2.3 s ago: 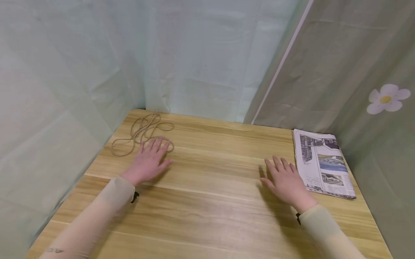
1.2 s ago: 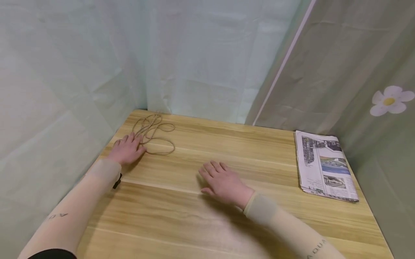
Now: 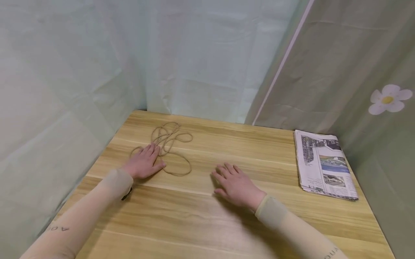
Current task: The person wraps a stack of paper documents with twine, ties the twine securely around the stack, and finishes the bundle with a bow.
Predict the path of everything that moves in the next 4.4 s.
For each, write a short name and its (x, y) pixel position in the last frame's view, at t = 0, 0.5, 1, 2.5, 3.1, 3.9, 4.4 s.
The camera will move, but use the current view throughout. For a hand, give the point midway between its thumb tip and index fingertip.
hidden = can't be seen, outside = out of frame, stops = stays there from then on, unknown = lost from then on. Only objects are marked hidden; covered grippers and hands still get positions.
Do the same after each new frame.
brown twine: (166, 146) (184, 157) (202, 165) (202, 204) (215, 201) (217, 188) (215, 183)
left hand: (154, 155) (171, 166) (185, 172) (147, 156) (136, 156) (158, 161) (153, 159)
right hand: (206, 182) (214, 181) (215, 174) (274, 197) (297, 210) (273, 198) (273, 203)

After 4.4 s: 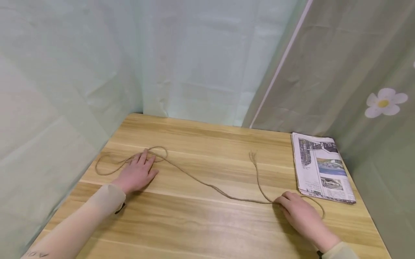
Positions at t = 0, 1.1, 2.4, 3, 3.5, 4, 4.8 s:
brown twine: (213, 187) (218, 186) (220, 189) (223, 192) (224, 186) stops
left hand: (148, 163) (143, 165) (133, 173) (140, 168) (140, 176) (134, 175) (132, 175)
right hand: (271, 207) (285, 204) (312, 200) (297, 203) (301, 201) (303, 198) (303, 198)

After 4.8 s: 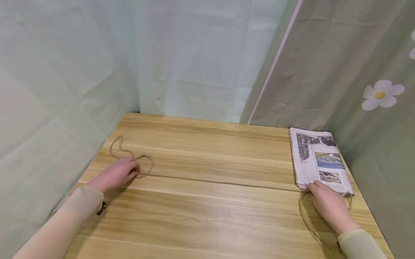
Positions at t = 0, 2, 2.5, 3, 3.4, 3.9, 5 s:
brown twine: (224, 183) (250, 203) stops
stack of folded newspapers: (320, 160) hidden hidden hidden (291, 156) (249, 165) (224, 189)
left hand: (131, 174) (240, 200) (242, 203) (237, 197) (232, 179) (219, 166) (196, 192)

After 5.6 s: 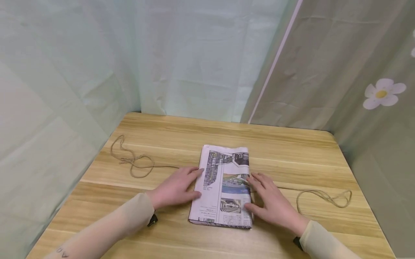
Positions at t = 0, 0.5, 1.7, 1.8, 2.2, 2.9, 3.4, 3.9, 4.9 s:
brown twine: (172, 167) (172, 167) (172, 167) (172, 167) (172, 167) (172, 167) (180, 155) (179, 151) (184, 147)
stack of folded newspapers: (223, 186) (223, 182) (224, 165) stops
left hand: (194, 184) (198, 200) unknown
right hand: (239, 193) (235, 204) unknown

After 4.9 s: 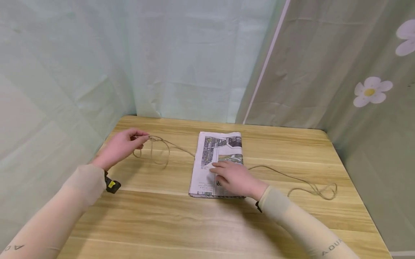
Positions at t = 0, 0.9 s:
brown twine: (175, 146) (194, 152)
left hand: (141, 137) (183, 138)
right hand: (206, 175) (192, 172)

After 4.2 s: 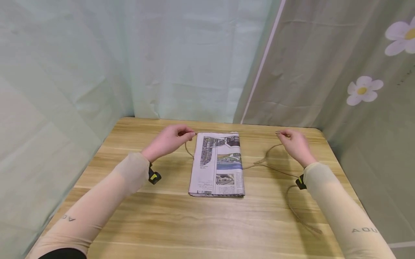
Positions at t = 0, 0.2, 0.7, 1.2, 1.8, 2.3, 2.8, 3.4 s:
brown twine: (233, 133) (233, 137) (241, 124) (234, 147) (234, 147) (236, 147) stops
left hand: (188, 136) (190, 137) (183, 134) (185, 135) (187, 134) (193, 134) (196, 135) (197, 133)
right hand: (270, 132) (273, 135) (313, 114) (276, 146) (277, 171) (273, 154) (276, 137) (269, 133)

